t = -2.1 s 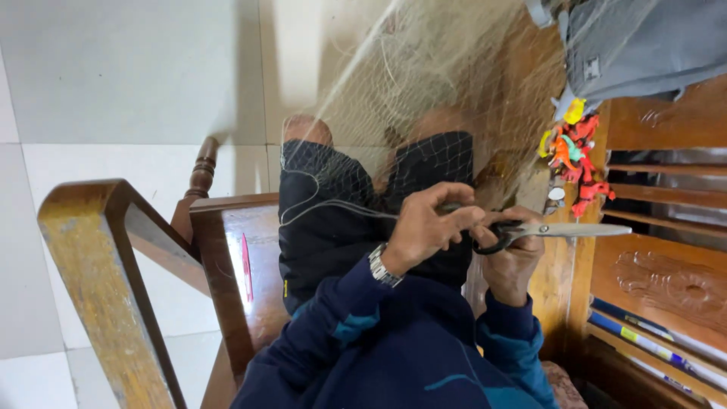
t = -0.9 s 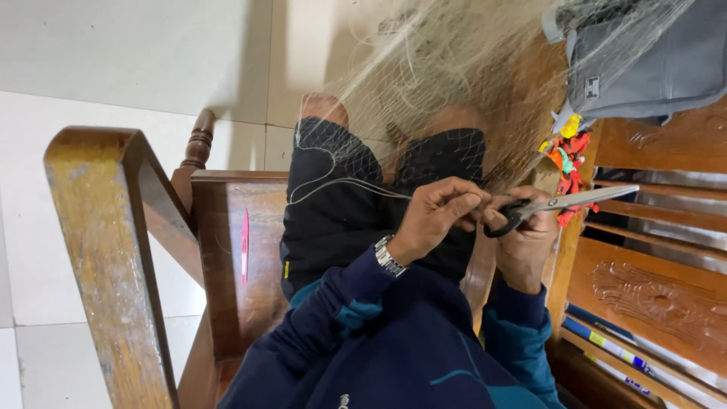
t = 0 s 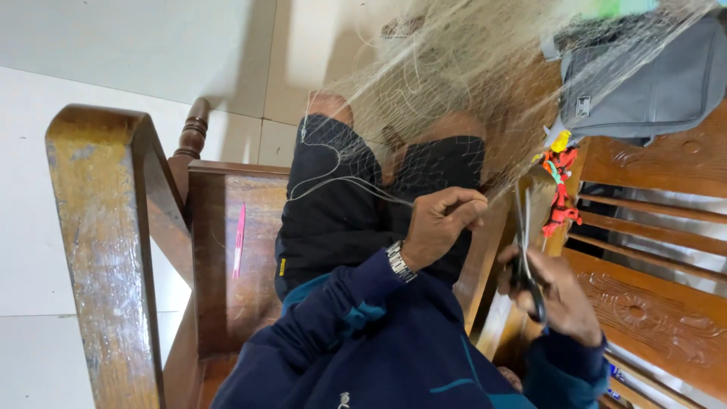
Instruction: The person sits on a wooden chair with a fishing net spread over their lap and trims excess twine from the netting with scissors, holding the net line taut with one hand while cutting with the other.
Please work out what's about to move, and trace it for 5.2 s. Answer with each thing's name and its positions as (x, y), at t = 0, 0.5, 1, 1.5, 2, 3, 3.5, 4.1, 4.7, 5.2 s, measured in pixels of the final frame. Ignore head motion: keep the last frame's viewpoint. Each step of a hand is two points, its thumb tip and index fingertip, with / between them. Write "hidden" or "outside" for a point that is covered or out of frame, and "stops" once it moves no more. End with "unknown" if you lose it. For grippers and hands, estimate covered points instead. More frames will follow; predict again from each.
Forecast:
black-handled scissors: (525, 252) (517, 264) (514, 250) (513, 237) (530, 257) (522, 242) (515, 212) (555, 242) (568, 228) (575, 212)
translucent fishing net with twine edge: (452, 91) (454, 91) (465, 92) (470, 94) (465, 90) (463, 90) (465, 92) (460, 97) (465, 92) (478, 93)
left hand: (480, 206)/(484, 205) (483, 211)/(485, 209) (483, 217)/(484, 212) (481, 215)/(481, 213) (473, 206)/(476, 203) (466, 204)/(470, 204) (454, 205)/(460, 214) (444, 239)/(438, 241) (480, 286)/(494, 255) (492, 270)/(499, 260)
right hand: (515, 298)/(499, 262) (512, 307)/(512, 280) (514, 296)/(518, 259) (531, 280)/(527, 256) (542, 309)/(520, 281) (531, 294)/(524, 270) (498, 264)/(492, 206) (533, 293)/(516, 240) (545, 274)/(531, 222) (510, 235)/(543, 215)

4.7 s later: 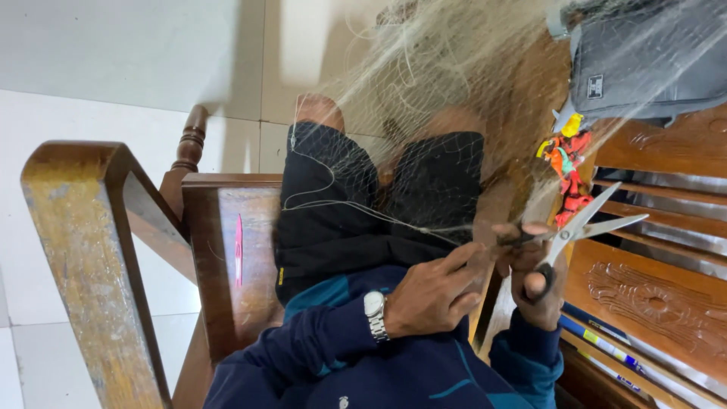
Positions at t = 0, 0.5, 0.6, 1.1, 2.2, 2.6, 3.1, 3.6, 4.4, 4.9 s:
black-handled scissors: (566, 235) (575, 216) (578, 217) (571, 213) (573, 212) (575, 213) (572, 212) (606, 226) (493, 270) (494, 265)
translucent fishing net with twine edge: (452, 91) (466, 92) (471, 93) (477, 95) (460, 89) (465, 89) (457, 88) (453, 86) (439, 84) (444, 84)
left hand: (472, 297)/(486, 265) (483, 282)/(491, 271) (473, 260)/(486, 250) (508, 214)/(510, 196) (490, 220)/(498, 209) (479, 208)/(485, 202) (473, 205)/(478, 207) (468, 203)/(471, 209) (457, 199)/(461, 200) (461, 203)/(462, 205)
right hand: (540, 286)/(528, 226) (506, 239)/(541, 218) (511, 242)/(544, 220) (505, 239)/(534, 216) (510, 238)/(539, 214) (508, 240)/(538, 215) (505, 237)/(535, 215) (540, 231)/(571, 210) (501, 321)/(472, 292) (509, 322)/(478, 296)

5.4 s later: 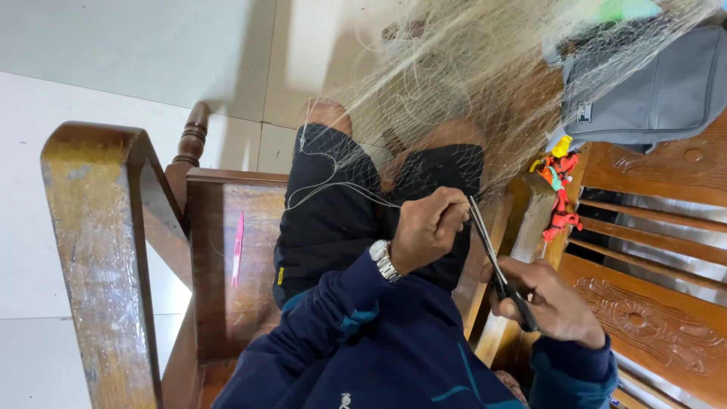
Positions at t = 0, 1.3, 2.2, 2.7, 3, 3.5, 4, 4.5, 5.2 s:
black-handled scissors: (496, 264) (495, 268) (490, 249) (552, 215) (525, 222) (585, 242) stops
left hand: (462, 206)/(465, 204) (462, 207)/(463, 210) (465, 211)/(471, 211) (449, 196)/(459, 195) (444, 193)/(457, 190) (440, 202)/(461, 166) (423, 184)/(431, 164) (472, 180)/(469, 176) (455, 182)/(462, 180)
right hand: (507, 308)/(484, 293) (513, 321)/(482, 303) (484, 289)/(481, 273) (527, 226)/(535, 206) (488, 266)/(494, 214) (558, 285)/(545, 239) (565, 284)/(548, 239) (562, 293)/(545, 244) (561, 286)/(546, 241)

